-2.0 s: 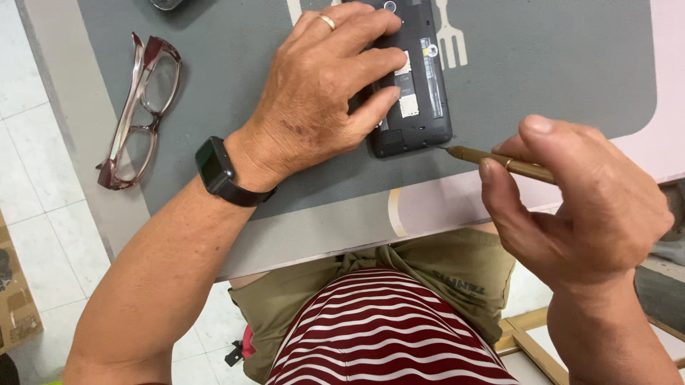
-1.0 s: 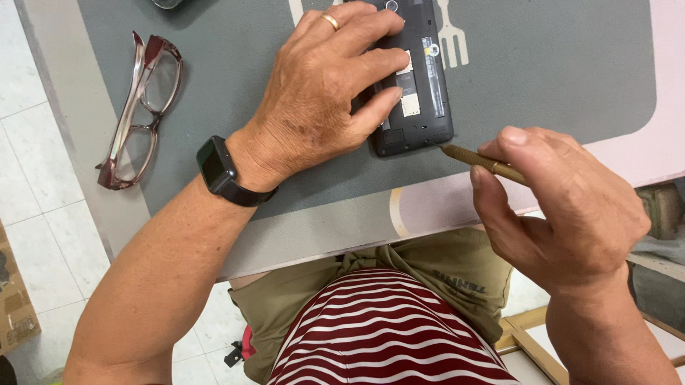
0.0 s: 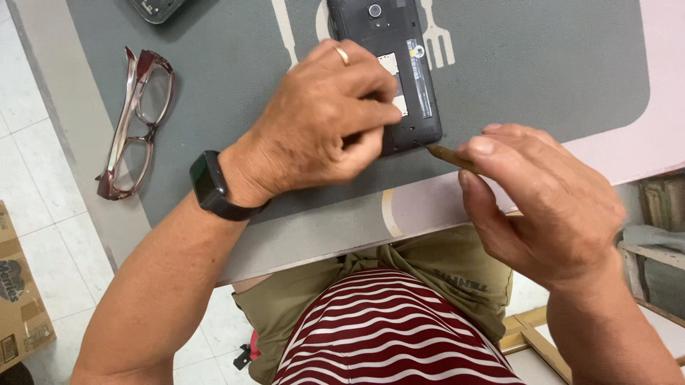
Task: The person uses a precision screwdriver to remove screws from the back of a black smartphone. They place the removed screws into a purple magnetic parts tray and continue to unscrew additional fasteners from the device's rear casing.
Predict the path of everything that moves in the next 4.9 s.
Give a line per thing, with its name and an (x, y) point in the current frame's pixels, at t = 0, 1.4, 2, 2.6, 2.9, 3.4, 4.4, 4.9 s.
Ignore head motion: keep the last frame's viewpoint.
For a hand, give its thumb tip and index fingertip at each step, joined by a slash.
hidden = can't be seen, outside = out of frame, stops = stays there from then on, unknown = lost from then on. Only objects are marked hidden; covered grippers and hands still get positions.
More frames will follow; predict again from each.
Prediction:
gold precision screwdriver: (482, 169) hidden hidden (533, 40) outside outside outside (505, 128)
left hand: (370, 115)/(387, 122) (351, 71)/(370, 68) (350, 71)/(371, 67) (354, 63)/(371, 65) (351, 60)/(372, 66) (356, 64)/(375, 63) (353, 56)/(368, 55) (344, 56)/(363, 62)
right hand: (473, 164)/(477, 148) (426, 115)/(398, 97) (433, 125)/(404, 110) (494, 45)/(498, 18) outside outside outside (507, 110)/(529, 67)

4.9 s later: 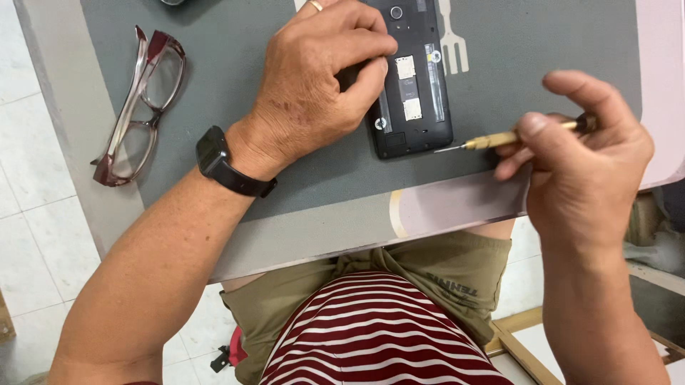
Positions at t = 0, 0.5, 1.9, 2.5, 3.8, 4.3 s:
gold precision screwdriver: (516, 136) (493, 137) (487, 172) (490, 176) (490, 159) (485, 170)
left hand: (370, 53)/(388, 60) (367, 57)/(386, 58) (390, 148)/(410, 105) stops
right hand: (520, 119)/(543, 79) (494, 120)/(521, 91) (474, 173)/(515, 159) (478, 177)/(518, 165) (492, 152)/(530, 129) (482, 169)/(521, 154)

